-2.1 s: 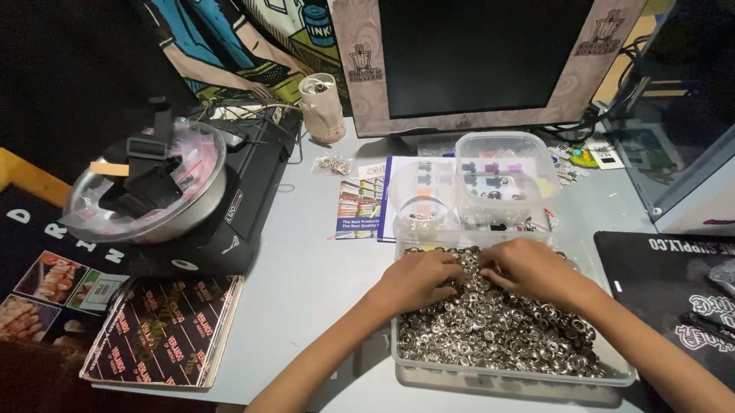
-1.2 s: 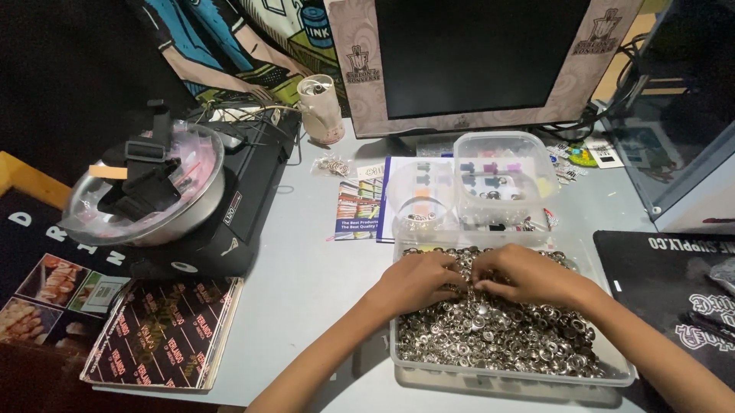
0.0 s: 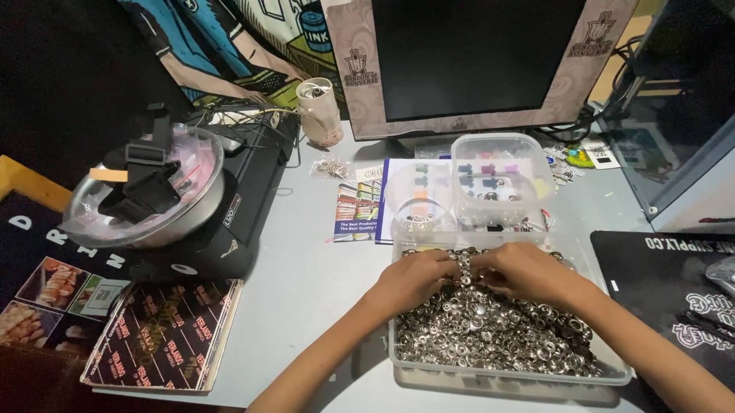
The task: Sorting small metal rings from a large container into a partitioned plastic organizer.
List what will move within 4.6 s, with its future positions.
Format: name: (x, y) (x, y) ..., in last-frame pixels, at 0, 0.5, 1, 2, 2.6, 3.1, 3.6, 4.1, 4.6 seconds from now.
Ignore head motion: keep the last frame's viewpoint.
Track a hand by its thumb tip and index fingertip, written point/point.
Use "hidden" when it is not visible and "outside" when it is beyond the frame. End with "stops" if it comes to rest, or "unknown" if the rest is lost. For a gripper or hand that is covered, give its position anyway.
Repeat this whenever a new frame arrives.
small silver metal ring: hidden hidden hidden (466, 274) (470, 259) (525, 188) hidden hidden hidden
small silver metal ring: hidden hidden hidden hidden hidden hidden hidden (465, 264) (522, 185)
left hand: (440, 286)/(452, 276) (442, 284)/(449, 271) (438, 283)/(453, 268) (452, 275)/(463, 266) (463, 279)/(462, 259) (443, 289)/(448, 283) (451, 289)/(450, 283) (458, 271)/(457, 262) (454, 300)/(455, 278)
right hand: (489, 282)/(474, 276) (484, 270)/(480, 263) (483, 284)/(479, 272) (470, 276)/(462, 271) (475, 265)/(469, 259) (529, 193)/(524, 185) (462, 288)/(453, 267) (473, 271)/(465, 256) (535, 196)/(521, 190)

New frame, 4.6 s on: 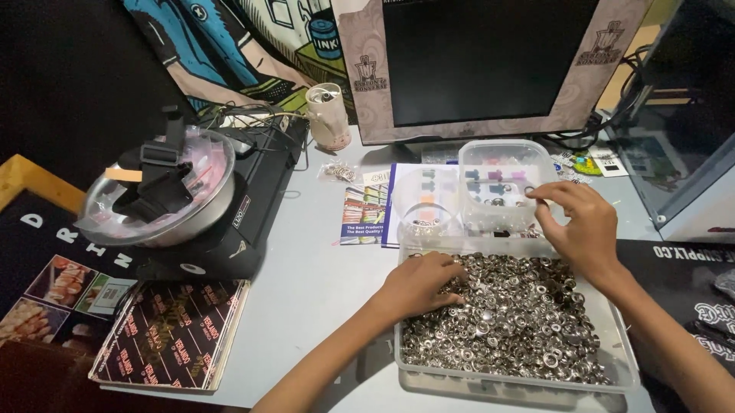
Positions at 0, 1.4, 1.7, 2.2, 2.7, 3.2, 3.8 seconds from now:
left hand: (460, 305)/(461, 283) (460, 290)/(467, 277) (457, 293)/(457, 285) (453, 291)/(460, 285) (456, 297)/(459, 289) stops
right hand: (542, 202)/(529, 197) (472, 283)/(466, 279) (484, 281)/(474, 275) (480, 305)/(473, 299) (500, 263)/(488, 258) (494, 283)/(489, 280) (497, 284)/(480, 277)

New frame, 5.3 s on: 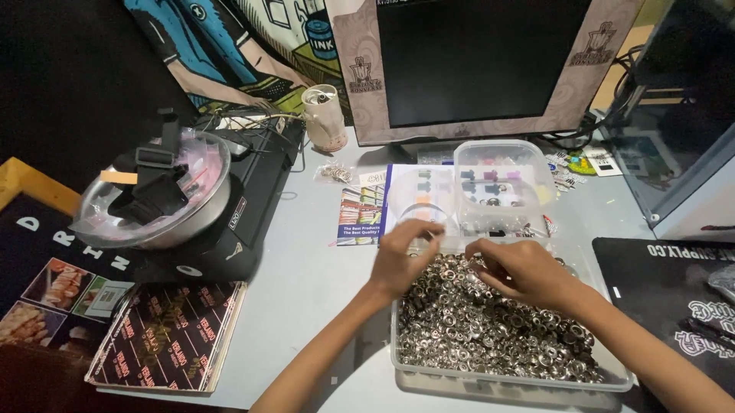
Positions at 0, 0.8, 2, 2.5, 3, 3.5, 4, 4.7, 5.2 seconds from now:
small silver metal ring: (440, 234) (427, 226) hidden hidden hidden hidden hidden hidden hidden
left hand: (440, 240)/(444, 229) (422, 226)/(435, 219) (454, 282)/(459, 278) (451, 282)/(443, 277) (447, 286)/(449, 274) (438, 271)/(449, 265) (439, 273)/(450, 270) (442, 276)/(450, 271) (455, 276)/(452, 269)
right hand: (478, 273)/(468, 262) (471, 295)/(452, 282) (468, 282)/(460, 275) (466, 329)/(451, 324) (489, 288)/(481, 283) (467, 338)/(445, 317) (485, 306)/(477, 300) (473, 293)/(464, 287) (470, 273)/(461, 264)

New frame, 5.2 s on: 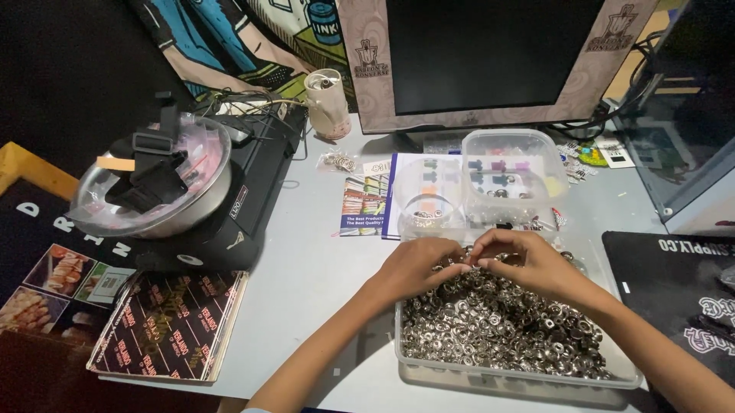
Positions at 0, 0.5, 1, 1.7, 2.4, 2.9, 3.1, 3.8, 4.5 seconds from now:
small silver metal ring: hidden hidden hidden hidden (464, 279) (466, 262) stops
left hand: (463, 270)/(459, 263) (454, 302)/(453, 295) (448, 314)/(449, 305) (455, 303)/(453, 300) (466, 281)/(460, 270) (466, 270)/(468, 250) (467, 264)/(469, 250) (469, 267)/(467, 255) (466, 259)/(465, 254)
right hand: (479, 267)/(470, 258) (494, 264)/(489, 251) (483, 274)/(472, 252) (481, 285)/(469, 272) (476, 295)/(463, 275) (475, 270)/(467, 260) (478, 268)/(471, 259) (474, 272)/(466, 260) (475, 268)/(463, 257)

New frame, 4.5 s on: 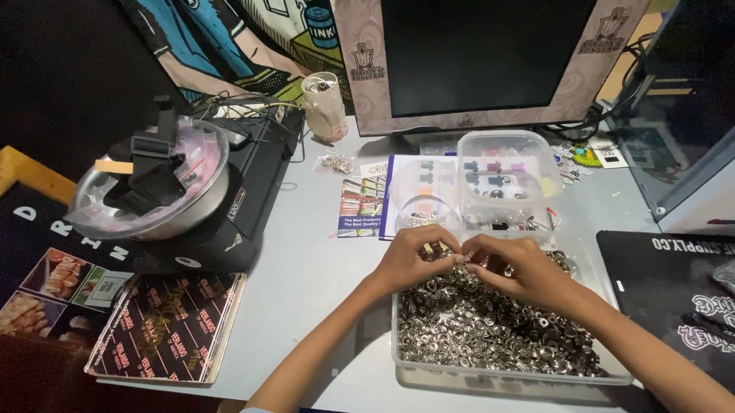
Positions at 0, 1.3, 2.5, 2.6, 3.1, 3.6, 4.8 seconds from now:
small silver metal ring: (461, 258) (426, 215) hidden hidden hidden hidden hidden
small silver metal ring: hidden hidden hidden hidden (468, 272) (468, 261) (531, 189)
left hand: (463, 259)/(462, 254) (426, 217)/(427, 213) (448, 278)/(453, 271) (449, 277)/(455, 271) (457, 277)/(459, 269) (463, 264)/(464, 255) (450, 281)/(451, 262)
right hand: (471, 268)/(459, 257) (478, 291)/(463, 278) (503, 275)/(497, 266) (510, 269)/(505, 257) (478, 277)/(473, 268) (475, 270)/(466, 266) (534, 195)/(528, 187)

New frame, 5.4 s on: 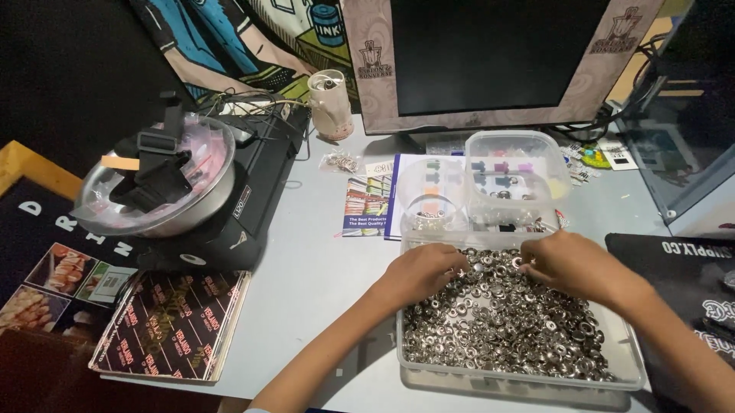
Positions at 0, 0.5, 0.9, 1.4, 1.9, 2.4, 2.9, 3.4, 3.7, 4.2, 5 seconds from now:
small shiny silver metal cap: hidden hidden (474, 270) (476, 267) (477, 269) (475, 267) (476, 266) (475, 267) (475, 266) (479, 264) (433, 199)
left hand: (453, 278)/(466, 272) (459, 285)/(460, 274) (459, 282)/(460, 274) (467, 277)/(469, 271) (470, 284)/(470, 277) (474, 276)/(472, 265) (469, 270)/(472, 261) (470, 270)/(474, 259) (468, 270)/(475, 248) (468, 273)/(481, 258) (421, 218)/(434, 202)
right hand: (524, 274)/(530, 275) (478, 308)/(464, 294) (478, 276)/(469, 271) (480, 276)/(473, 268) (484, 279)/(477, 259) (490, 272)/(485, 249) (494, 319)/(491, 313) (483, 312)/(477, 303) (485, 269)/(482, 264) (487, 273)/(483, 250) (478, 279)/(468, 270)

